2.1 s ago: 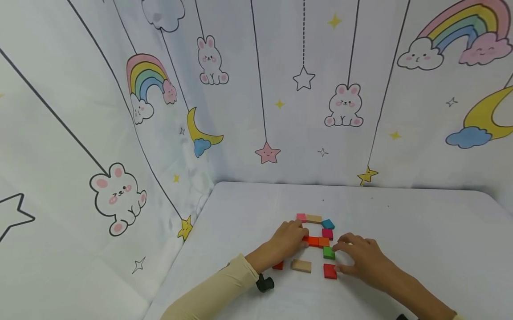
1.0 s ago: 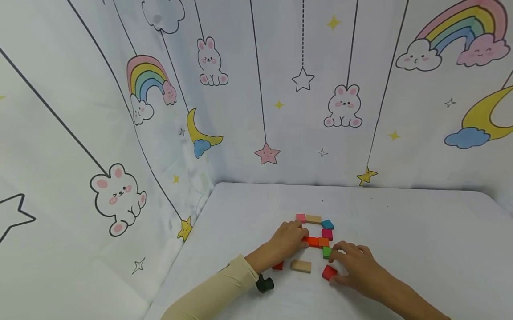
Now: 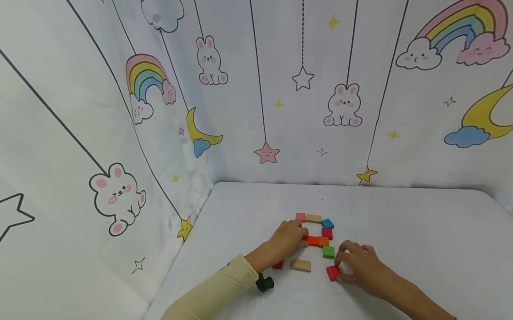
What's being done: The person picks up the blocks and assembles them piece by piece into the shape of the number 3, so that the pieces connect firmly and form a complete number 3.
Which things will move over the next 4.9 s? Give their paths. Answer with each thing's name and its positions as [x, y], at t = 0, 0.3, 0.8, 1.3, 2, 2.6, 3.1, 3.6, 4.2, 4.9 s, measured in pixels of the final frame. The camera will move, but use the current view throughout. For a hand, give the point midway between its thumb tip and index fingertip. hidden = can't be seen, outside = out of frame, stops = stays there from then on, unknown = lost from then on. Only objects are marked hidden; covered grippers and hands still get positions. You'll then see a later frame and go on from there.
right hand: [339, 278] [338, 278] [337, 276] [337, 274] [337, 273] [332, 267] [314, 264] [310, 272] [309, 272] [313, 273]

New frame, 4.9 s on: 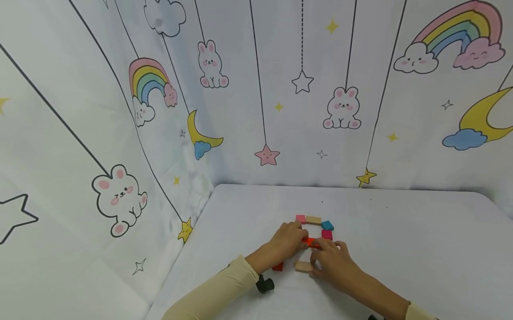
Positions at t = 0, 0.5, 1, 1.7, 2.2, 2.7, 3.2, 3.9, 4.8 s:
right hand: [313, 275] [318, 275] [321, 276] [322, 277] [323, 277] [313, 271] [294, 273] [286, 272] [289, 272]

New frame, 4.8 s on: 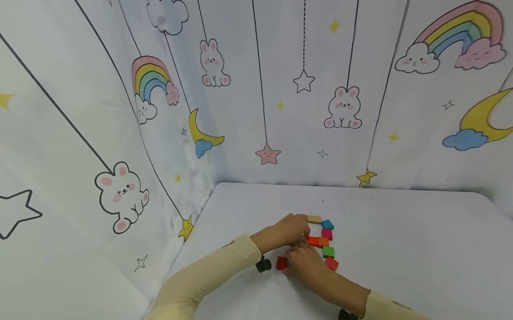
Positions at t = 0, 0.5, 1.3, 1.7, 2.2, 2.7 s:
red square block: [282, 263] [288, 264] [295, 263] stops
right hand: [289, 270] [293, 270] [300, 271] stops

